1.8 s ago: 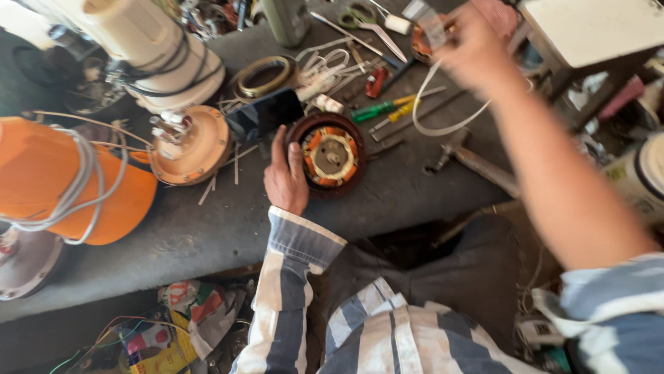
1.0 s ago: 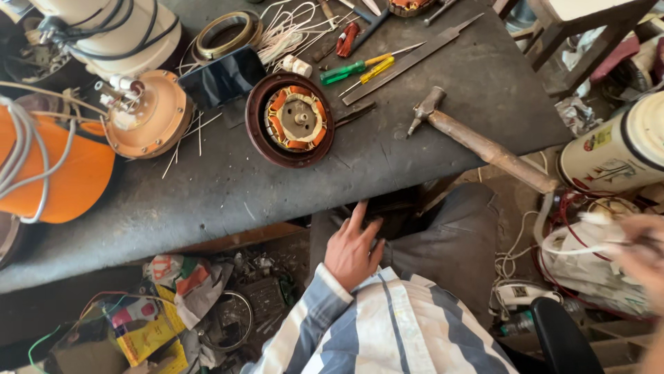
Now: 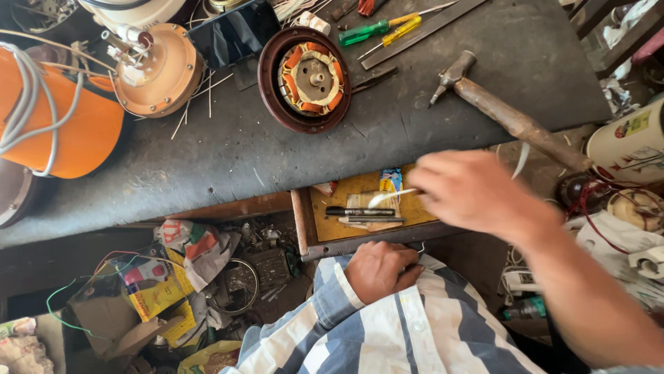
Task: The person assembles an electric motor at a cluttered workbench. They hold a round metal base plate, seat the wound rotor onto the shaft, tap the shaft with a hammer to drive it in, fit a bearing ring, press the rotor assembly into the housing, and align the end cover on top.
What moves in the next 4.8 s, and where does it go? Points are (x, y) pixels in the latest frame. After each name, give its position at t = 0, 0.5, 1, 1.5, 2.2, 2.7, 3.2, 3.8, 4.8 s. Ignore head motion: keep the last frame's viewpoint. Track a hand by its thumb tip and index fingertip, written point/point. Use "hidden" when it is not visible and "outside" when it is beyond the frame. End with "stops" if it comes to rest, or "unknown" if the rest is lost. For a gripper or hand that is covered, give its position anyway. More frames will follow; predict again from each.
white cable: (415, 190) (470, 198) (460, 163) hidden hidden hidden hidden hidden hidden
wooden drawer with metal handle: (389, 213) (398, 210) (396, 189) (395, 182) stops
brass-coloured metal ring: (226, 3) (226, 3) (226, 3) (226, 3) (226, 3) (226, 3) (226, 3) (226, 3) outside
left hand: (420, 271)/(408, 268) (418, 273)/(413, 267) (409, 237)/(404, 222) (405, 223)/(401, 212) (306, 127)/(262, 96) (299, 136)/(271, 99) (296, 138)/(277, 97) stops
right hand: (431, 197)/(430, 185) (510, 203)/(513, 185) (504, 206)/(514, 181) (514, 217)/(531, 224) (500, 215)/(513, 221) (488, 205)/(502, 204) (481, 219)/(485, 208) (352, 17)/outside outside

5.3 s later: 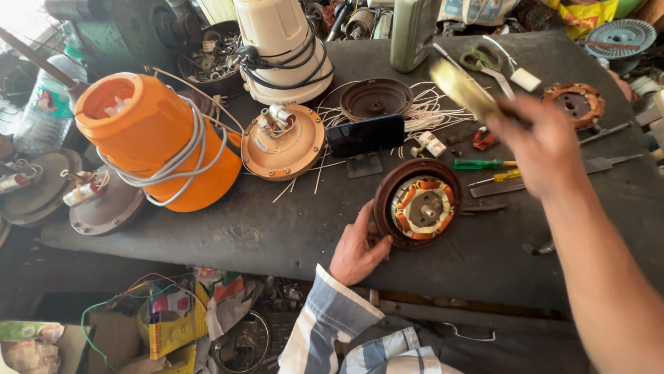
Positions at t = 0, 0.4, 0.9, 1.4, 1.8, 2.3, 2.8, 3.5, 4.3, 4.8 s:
brass-coloured metal ring: (465, 91) (452, 204) (429, 209) (427, 206) (427, 208) (430, 209) (427, 206) (425, 207) (424, 205) (419, 206)
wooden-handled hammer: (542, 247) (542, 247) (542, 247) (542, 247) (542, 247) (542, 247) (542, 247) (542, 247) (542, 247) (598, 270)
left hand: (388, 239)/(382, 196) (392, 236)/(381, 194) (393, 236)/(380, 194) (395, 236)/(379, 193) (395, 236)/(380, 193) (391, 234)/(382, 193) (392, 234)/(382, 193) (392, 235)/(383, 193) (399, 231)/(376, 184) (397, 226)/(377, 182)
right hand: (487, 126)/(484, 112) (450, 248)/(457, 234) (420, 250)/(422, 238) (422, 247)/(437, 224) (404, 255)/(419, 173) (406, 247)/(419, 175) (406, 245)/(413, 174) (407, 246)/(408, 176) (445, 242)/(471, 179) (603, 298)/(627, 280)

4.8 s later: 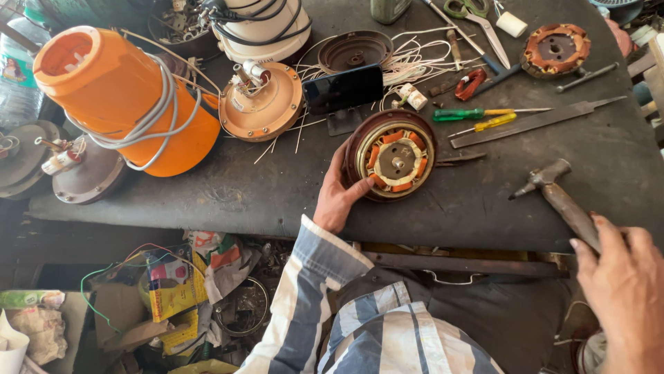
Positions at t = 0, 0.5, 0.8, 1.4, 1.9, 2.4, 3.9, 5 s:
maroon motor housing with wound core: (392, 155) (393, 154) (393, 154) (394, 153) (396, 153) (397, 152) (397, 154) (406, 164)
brass-coloured metal ring: (395, 159) (397, 158) (396, 157) (397, 156) (400, 156) (401, 156) (400, 158) (407, 170)
wooden-handled hammer: (573, 216) (474, 218) (468, 210) (423, 158) (424, 236) (407, 241) (468, 197) (528, 195)
left hand: (375, 181)/(357, 139) (372, 176)/(360, 139) (373, 176)/(360, 139) (374, 174)/(363, 136) (372, 170)/(365, 140) (372, 170)/(364, 142) (373, 173)/(363, 142) (374, 176)/(373, 146)
right hand: (577, 243)/(601, 224) (465, 244)/(478, 206) (461, 226)/(475, 185) (422, 182)/(435, 134) (426, 261)/(436, 220) (410, 267)/(414, 226) (464, 214)/(486, 175) (423, 154)/(442, 136)

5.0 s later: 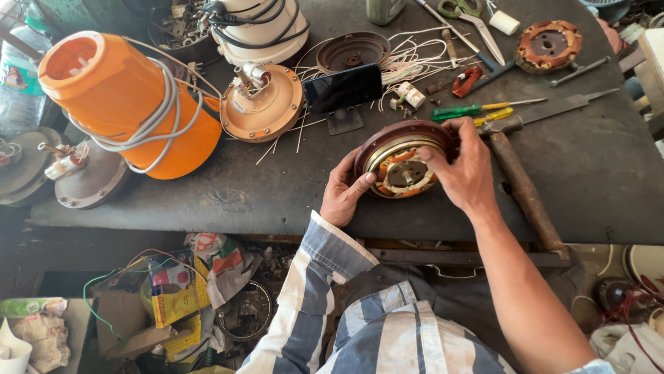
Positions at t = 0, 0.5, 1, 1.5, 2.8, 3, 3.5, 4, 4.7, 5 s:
brass-coloured metal ring: (406, 167) (407, 164) (406, 165) (408, 167) (402, 153) stops
left hand: (374, 174)/(371, 145) (373, 166)/(372, 140) (374, 166)/(373, 140) (375, 169)/(375, 141) (369, 161)/(366, 134) stops
right hand: (422, 151)/(439, 133) (430, 147)/(439, 128) (433, 152)/(441, 132) (439, 151)/(441, 134) (409, 179)/(382, 165) (406, 184)/(388, 147) (413, 182)/(414, 144) (411, 183)/(431, 162) (407, 184)/(392, 143) (413, 183)/(425, 144)

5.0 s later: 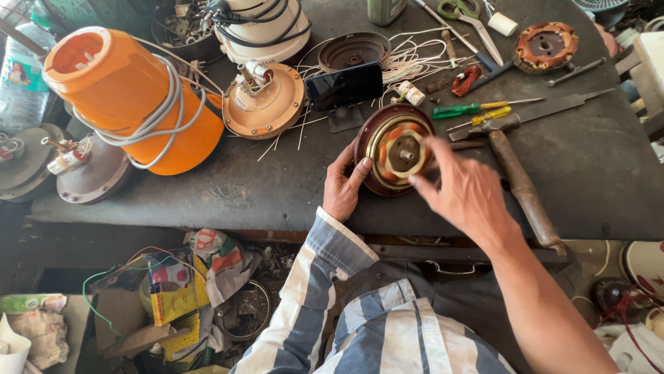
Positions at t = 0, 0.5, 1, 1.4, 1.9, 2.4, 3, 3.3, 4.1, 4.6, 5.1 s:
left hand: (368, 159)/(366, 133) (369, 159)/(367, 134) (369, 159)/(367, 133) (369, 159)/(366, 134) (369, 160)/(367, 135) (369, 161)/(366, 135) (363, 157)/(362, 136) (363, 161)/(362, 142) (367, 173)/(367, 158) (371, 170)/(371, 155) (371, 168)/(371, 152)
right hand: (412, 181)/(424, 143) (415, 180)/(404, 144) (411, 181)/(427, 143) (421, 184)/(427, 148) (416, 178)/(415, 140) (410, 217)/(411, 187) (434, 150)/(443, 123) (439, 113)/(440, 93) (366, 65)/(358, 56) (390, 50)/(386, 51) (395, 79)/(377, 65)

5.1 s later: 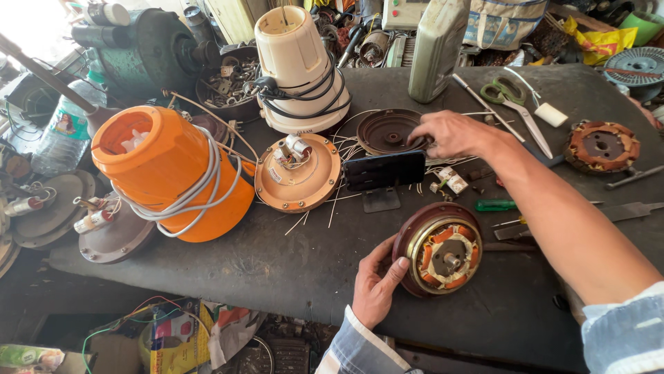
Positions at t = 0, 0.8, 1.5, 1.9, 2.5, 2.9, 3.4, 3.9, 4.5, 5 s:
maroon motor housing with wound core: (438, 250) (439, 244) (421, 239) (434, 239) (442, 236) (441, 235) (441, 235) (436, 237) (449, 245) (449, 245)
brass-coloured metal ring: (445, 256) (445, 248) (422, 242) (438, 241) (448, 238) (447, 236) (447, 236) (441, 239) (457, 246) (457, 246)
dark brown round end cover: (393, 134) (477, 94) (531, 200) (528, 206) (528, 206) (528, 206) (528, 206) (525, 202) (590, 288) outside
left hand: (406, 259)/(404, 235) (405, 252)/(398, 222) (376, 247)/(372, 211) (409, 252)/(388, 209) (419, 258)/(395, 210) (419, 258)/(396, 210) (417, 258)/(396, 212) (411, 262)/(386, 217) (422, 323)/(410, 274) outside/(438, 333)
right hand: (430, 155)/(412, 138) (497, 113)/(514, 81) (549, 236)/(549, 217) (544, 259)/(523, 243) (484, 254)/(479, 233) (460, 254)/(461, 240) (455, 250)/(454, 238) (520, 234)/(521, 216) (589, 328)/(595, 330) outside

